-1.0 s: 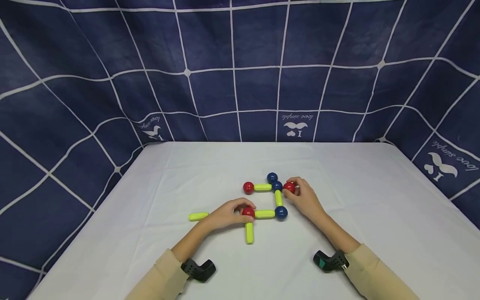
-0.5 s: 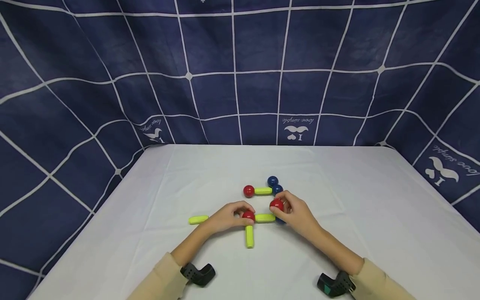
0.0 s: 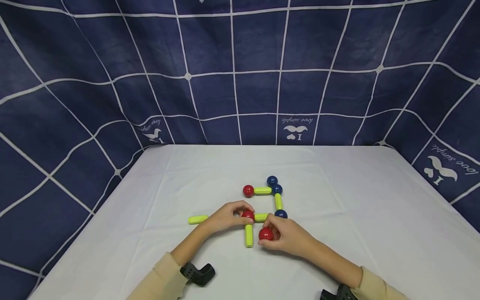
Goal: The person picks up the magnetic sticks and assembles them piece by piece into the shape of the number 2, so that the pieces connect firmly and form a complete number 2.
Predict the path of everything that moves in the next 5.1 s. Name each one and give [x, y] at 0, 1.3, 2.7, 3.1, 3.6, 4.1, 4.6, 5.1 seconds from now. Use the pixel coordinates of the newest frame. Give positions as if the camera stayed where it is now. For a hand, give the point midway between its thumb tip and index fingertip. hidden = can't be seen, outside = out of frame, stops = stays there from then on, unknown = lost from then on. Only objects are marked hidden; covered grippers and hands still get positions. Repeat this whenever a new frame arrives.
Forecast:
red magnetic ball: [265, 236] [252, 253] stops
yellow-green magnetic stick: [198, 219] [198, 219] [198, 219] [199, 219] [199, 219] [211, 213] [256, 224] [268, 243]
left hand: [251, 220] [251, 220] [251, 218] [229, 209] [197, 222] [207, 218] [253, 231] [265, 251]
right hand: [260, 241] [245, 260] [271, 221] stops

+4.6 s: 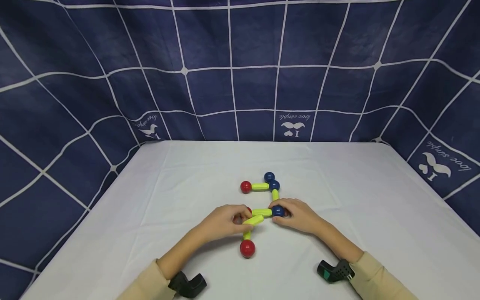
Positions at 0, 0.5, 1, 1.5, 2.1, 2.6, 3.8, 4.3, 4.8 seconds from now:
yellow-green magnetic stick: [253, 221] [265, 239] [267, 246] [268, 249] stops
blue magnetic ball: [269, 177] [269, 177] [269, 177] [269, 177] [269, 177] [271, 175] [284, 232] [289, 248] [288, 251]
left hand: [250, 228] [262, 247] [265, 252] [265, 256] stops
right hand: [268, 216] [268, 216] [269, 216] [272, 205] [270, 171] [265, 172] [277, 231] [284, 252] [283, 254]

